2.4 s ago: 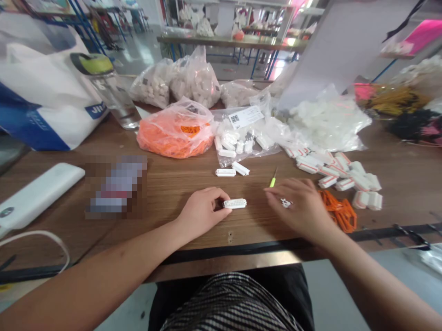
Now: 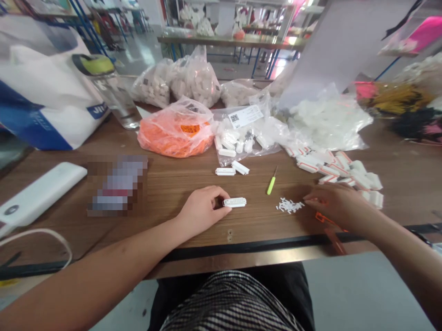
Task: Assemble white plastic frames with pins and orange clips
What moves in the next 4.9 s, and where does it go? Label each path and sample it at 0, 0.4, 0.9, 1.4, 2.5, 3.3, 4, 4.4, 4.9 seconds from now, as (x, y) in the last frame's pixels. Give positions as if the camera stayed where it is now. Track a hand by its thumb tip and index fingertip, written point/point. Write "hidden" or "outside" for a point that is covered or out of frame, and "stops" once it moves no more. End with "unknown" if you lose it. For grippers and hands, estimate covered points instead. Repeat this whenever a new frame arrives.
small white pin: (303, 201) (302, 197) (230, 202) hidden hidden hidden hidden hidden hidden
right hand: (307, 196)/(306, 203) (305, 195)/(306, 201) (232, 200)/(234, 206) (232, 199)/(236, 207) (289, 197)/(285, 202) (287, 194)/(286, 199) (290, 189)/(286, 191) (289, 192)/(286, 195) (287, 193)/(288, 198)

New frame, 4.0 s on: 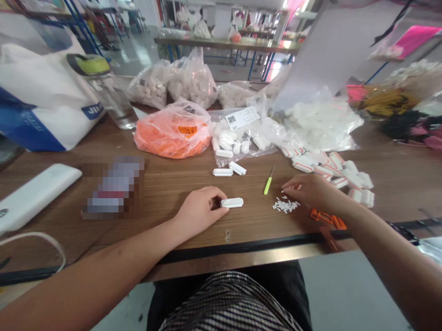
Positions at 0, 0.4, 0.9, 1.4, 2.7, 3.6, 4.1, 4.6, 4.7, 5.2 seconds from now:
small white pin: hidden (283, 193) (282, 194) (232, 201) hidden hidden hidden hidden hidden hidden
small white pin: hidden hidden hidden hidden hidden (283, 191) (278, 191) (232, 200) stops
right hand: (286, 189)/(283, 191) (285, 192)/(283, 195) (283, 193)/(284, 198) (234, 198)/(235, 203) (287, 194)/(288, 202) (283, 187)/(284, 192) (279, 190)/(281, 196) (234, 198)/(236, 204) stops

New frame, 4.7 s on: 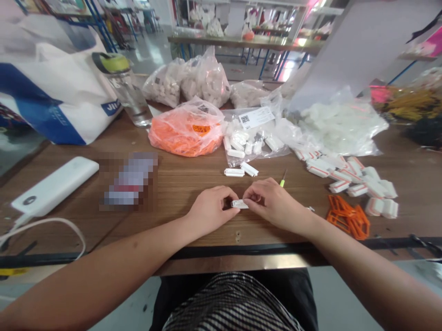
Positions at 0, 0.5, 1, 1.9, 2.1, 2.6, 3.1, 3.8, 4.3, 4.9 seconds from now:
small white pin: hidden hidden hidden hidden hidden (287, 195) (273, 197) hidden hidden hidden
right hand: (246, 199)/(247, 204) (248, 198)/(249, 203) (246, 206)/(244, 209) (296, 200)/(296, 206) (290, 193)/(290, 198) (290, 193)/(289, 197) (277, 196)/(276, 201) (246, 204)/(251, 212) (298, 198)/(296, 204) (299, 200)/(303, 207)

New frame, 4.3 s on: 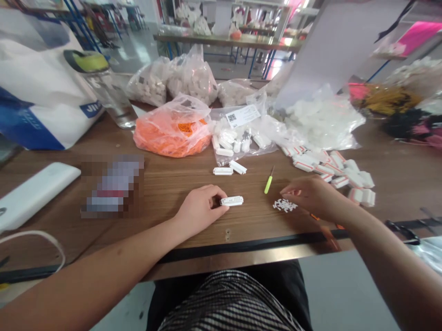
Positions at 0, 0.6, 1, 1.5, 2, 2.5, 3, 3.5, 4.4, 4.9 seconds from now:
small white pin: hidden hidden hidden (285, 192) (283, 192) (235, 199) hidden hidden hidden hidden
small white pin: hidden hidden hidden hidden hidden hidden hidden hidden (292, 199) (277, 192)
right hand: (285, 193)/(284, 200) (287, 195)/(290, 202) (292, 189)/(290, 195) (291, 191)/(285, 195) (287, 191)/(287, 196) (237, 196)/(237, 203) (238, 199)/(240, 205) (263, 190)/(257, 191) (297, 195)/(296, 202) (279, 192)/(279, 197)

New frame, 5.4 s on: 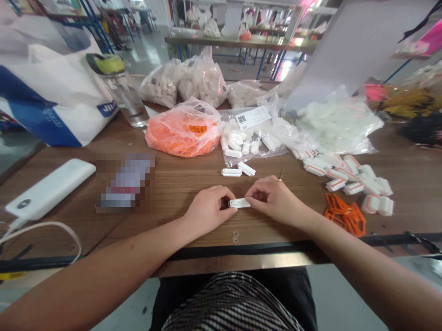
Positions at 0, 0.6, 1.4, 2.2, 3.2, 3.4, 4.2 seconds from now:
small white pin: hidden hidden hidden (290, 201) (243, 202) (243, 201) hidden
right hand: (249, 198)/(250, 204) (248, 199)/(246, 204) (273, 192)/(269, 196) (293, 198)/(292, 202) (245, 200)/(246, 205) (246, 198)/(246, 204) (293, 201)/(292, 206)

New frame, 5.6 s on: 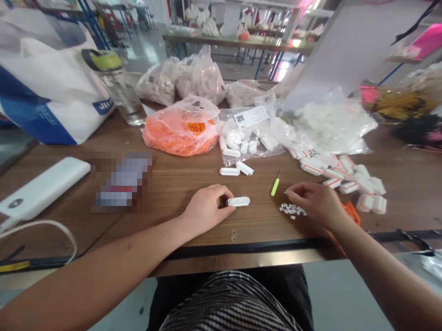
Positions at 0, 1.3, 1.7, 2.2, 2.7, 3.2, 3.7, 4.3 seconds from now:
small white pin: hidden hidden hidden hidden (306, 207) (301, 194) (244, 200) hidden
right hand: (286, 193)/(288, 198) (251, 198)/(246, 202) (257, 200)/(252, 204) (309, 204)/(307, 212) (310, 205)/(310, 213) (302, 195)/(304, 200) (247, 199)/(248, 203) (247, 206)/(246, 211)

